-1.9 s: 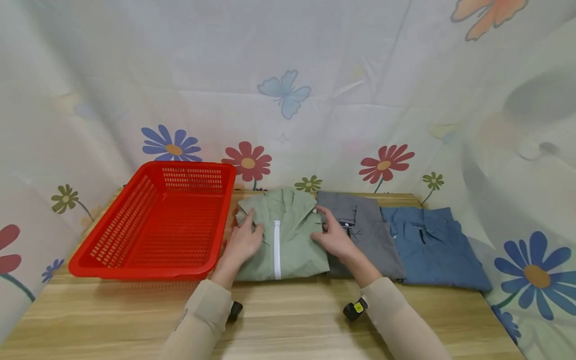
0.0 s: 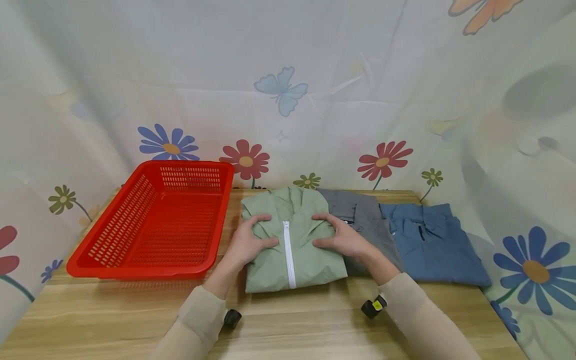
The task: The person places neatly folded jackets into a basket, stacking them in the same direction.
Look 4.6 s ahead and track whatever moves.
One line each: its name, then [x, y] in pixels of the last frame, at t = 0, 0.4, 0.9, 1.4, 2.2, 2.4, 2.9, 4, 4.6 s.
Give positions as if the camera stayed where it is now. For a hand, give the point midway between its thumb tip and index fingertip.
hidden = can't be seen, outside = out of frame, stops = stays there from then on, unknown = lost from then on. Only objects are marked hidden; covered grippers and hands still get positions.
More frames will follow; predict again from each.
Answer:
light green folded jacket with white zipper: [292, 241] [290, 240] [285, 236] [273, 232] [249, 226] [242, 223] [226, 218] [184, 213] [166, 214]
left hand: [269, 226] [267, 224] [261, 220] [249, 214] [227, 208] [222, 205] [209, 201] [167, 197] [152, 198]
right hand: [306, 227] [306, 227] [302, 223] [291, 217] [270, 212] [265, 208] [252, 203] [215, 204] [198, 205]

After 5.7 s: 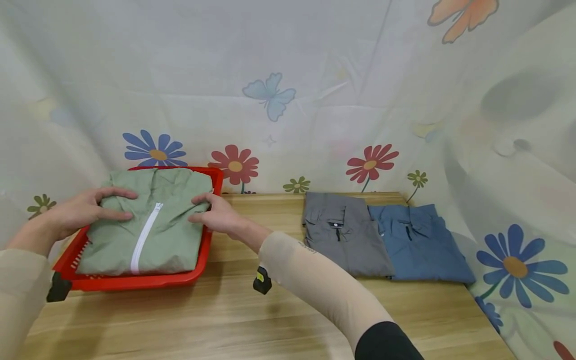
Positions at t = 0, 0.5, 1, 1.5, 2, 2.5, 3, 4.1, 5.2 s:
gray folded jacket: [343, 234] [343, 234] [343, 234] [343, 234] [343, 234] [343, 234] [343, 234] [326, 237] [290, 245]
left hand: [134, 205] [129, 197] [138, 193] [167, 207] [200, 218] [228, 238] [252, 260] [266, 263] [259, 239]
right hand: [188, 210] [199, 209] [219, 211] [238, 229] [264, 245] [305, 226] [334, 221] [320, 229] [285, 234]

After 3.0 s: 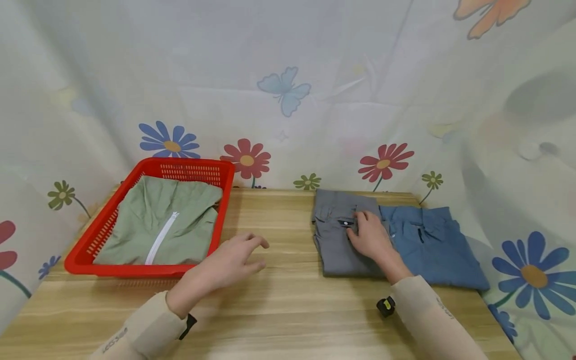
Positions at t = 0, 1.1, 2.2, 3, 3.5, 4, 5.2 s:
gray folded jacket: [355, 233] [337, 236] [300, 242] [299, 243] [301, 243] [300, 243] [303, 247]
left hand: [262, 255] [275, 259] [269, 234] [264, 227] [268, 226] [270, 222] [275, 227]
right hand: [344, 220] [330, 227] [294, 231] [316, 224] [317, 227] stops

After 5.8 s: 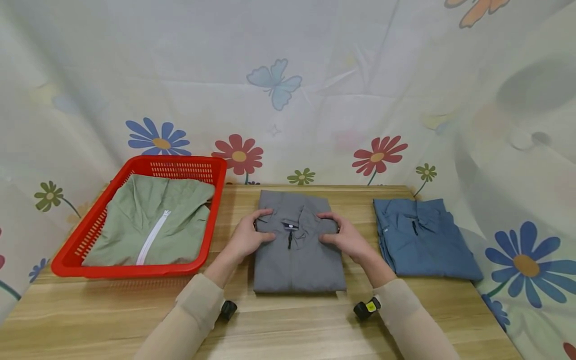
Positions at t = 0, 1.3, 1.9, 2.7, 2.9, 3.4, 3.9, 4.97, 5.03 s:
gray folded jacket: [297, 242] [277, 234] [259, 227] [224, 218] [219, 216] [194, 210] [174, 210] [155, 218] [155, 218]
left hand: [269, 221] [246, 208] [226, 200] [197, 186] [191, 183] [171, 179] [153, 181] [129, 190] [128, 189]
right hand: [312, 225] [294, 207] [278, 197] [251, 191] [244, 188] [222, 185] [207, 186] [196, 195] [196, 195]

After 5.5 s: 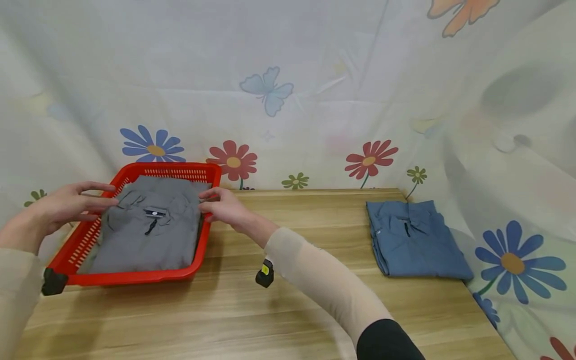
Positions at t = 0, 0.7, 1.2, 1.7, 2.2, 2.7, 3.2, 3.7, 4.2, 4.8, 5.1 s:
blue folded jacket: [416, 239] [416, 239] [416, 239] [416, 239] [416, 239] [416, 239] [416, 239] [416, 239] [410, 240] [385, 241] [369, 240]
left hand: [114, 194] [134, 188] [172, 196] [200, 211] [221, 228] [242, 244] [251, 257] [255, 263] [260, 266] [264, 267] [265, 267]
right hand: [197, 200] [208, 218] [225, 239] [254, 249] [284, 245] [327, 227] [377, 215] [400, 221] [392, 228] [372, 228] [359, 229]

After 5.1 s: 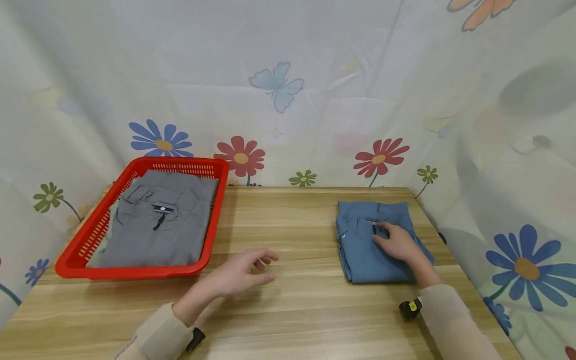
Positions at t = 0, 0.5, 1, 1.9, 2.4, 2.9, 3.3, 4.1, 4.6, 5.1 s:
blue folded jacket: [381, 242] [358, 244] [339, 246] [307, 250] stops
left hand: [273, 265] [278, 262] [277, 255] [272, 240] [271, 238] [273, 236] [272, 232] [278, 231] [279, 236] [280, 237]
right hand: [368, 229] [348, 230] [329, 233] [301, 238] [327, 229] [330, 234] [327, 232] [328, 233] [322, 240] [320, 244]

